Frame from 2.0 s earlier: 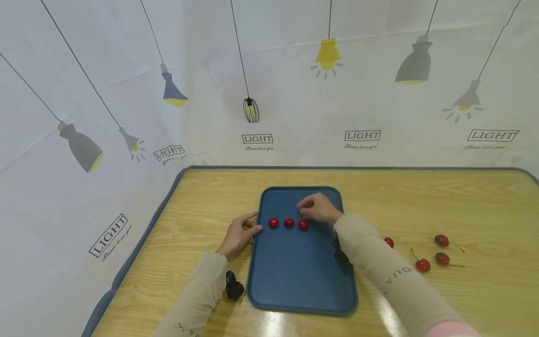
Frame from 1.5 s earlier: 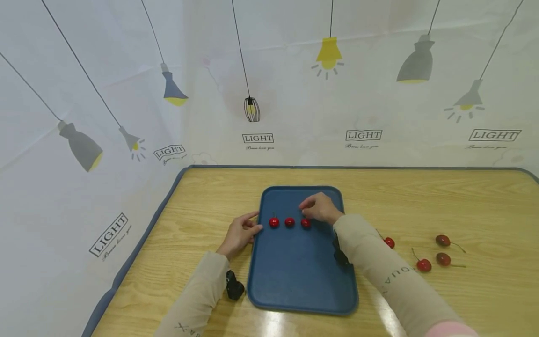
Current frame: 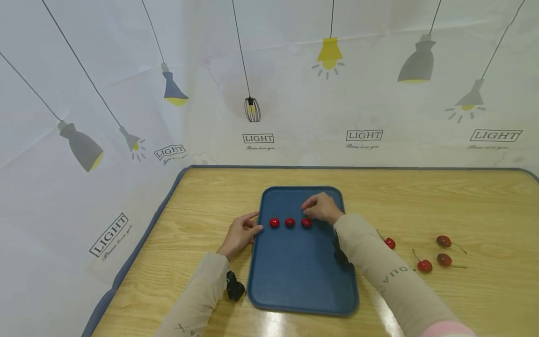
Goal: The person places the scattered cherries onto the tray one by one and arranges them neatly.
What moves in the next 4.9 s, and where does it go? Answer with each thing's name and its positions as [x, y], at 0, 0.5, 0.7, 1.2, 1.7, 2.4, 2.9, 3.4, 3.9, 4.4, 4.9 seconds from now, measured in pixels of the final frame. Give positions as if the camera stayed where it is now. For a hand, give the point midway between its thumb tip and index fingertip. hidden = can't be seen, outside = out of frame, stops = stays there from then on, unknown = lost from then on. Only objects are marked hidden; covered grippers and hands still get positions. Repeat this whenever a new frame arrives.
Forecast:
right hand: [302, 209] [303, 209] [303, 209] [303, 209] [311, 199] [354, 211] [371, 225] [370, 230] [368, 232] stops

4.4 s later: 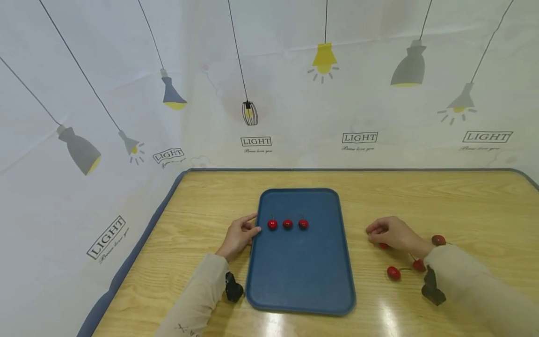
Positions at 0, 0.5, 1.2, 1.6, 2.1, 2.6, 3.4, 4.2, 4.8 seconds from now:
red cherry: [383, 245] [382, 244] [378, 240] [372, 238] [361, 229] [345, 217] [329, 217] [320, 223] [321, 224]
right hand: [363, 232] [362, 231] [359, 225] [355, 222] [344, 214] [331, 203] [317, 207] [314, 210] [314, 211]

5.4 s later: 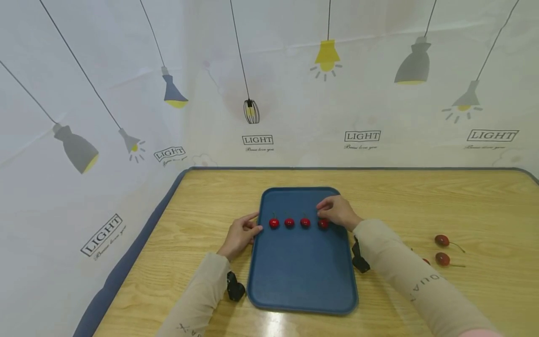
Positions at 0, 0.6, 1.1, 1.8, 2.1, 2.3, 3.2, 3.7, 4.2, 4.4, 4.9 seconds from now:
right hand: [317, 209] [317, 210] [318, 210] [323, 206] [333, 203] [348, 204] [435, 221] [443, 238] stops

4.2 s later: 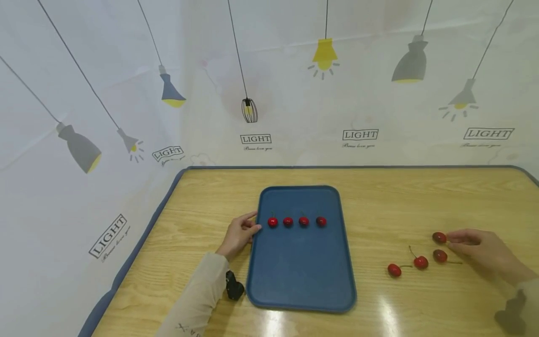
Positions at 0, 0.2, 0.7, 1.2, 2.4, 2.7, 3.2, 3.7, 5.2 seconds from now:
dark red cherry: [439, 238] [439, 238] [440, 235] [438, 237] [437, 227] [430, 228] [400, 225] [368, 226] [283, 243]
right hand: [438, 237] [438, 237] [438, 237] [437, 237] [433, 220] [425, 215] [393, 211] [360, 212] [282, 230]

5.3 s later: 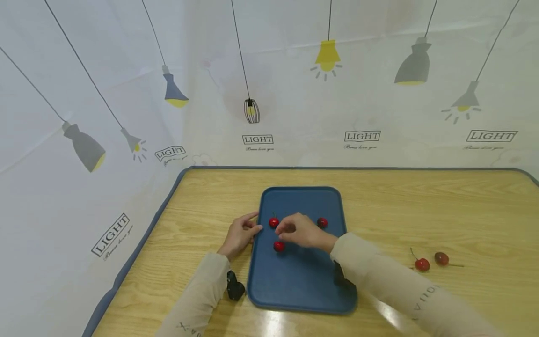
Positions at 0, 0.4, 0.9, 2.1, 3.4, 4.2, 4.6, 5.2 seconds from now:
right hand: [278, 232] [274, 233] [273, 235] [273, 236] [273, 237] [287, 236] [330, 229] [394, 235]

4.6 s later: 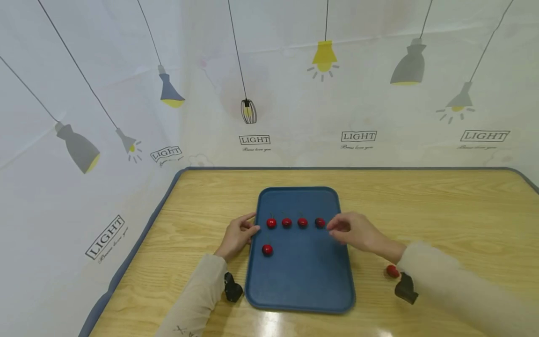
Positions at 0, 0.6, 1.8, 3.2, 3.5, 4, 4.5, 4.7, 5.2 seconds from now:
red cherry: [418, 263] [418, 263] [415, 265] hidden [407, 263] [395, 256] [377, 242] [364, 240] [325, 250]
right hand: [327, 229] [391, 234] [392, 247] [387, 248] [386, 246] [386, 237] [371, 225] [358, 223] [321, 232]

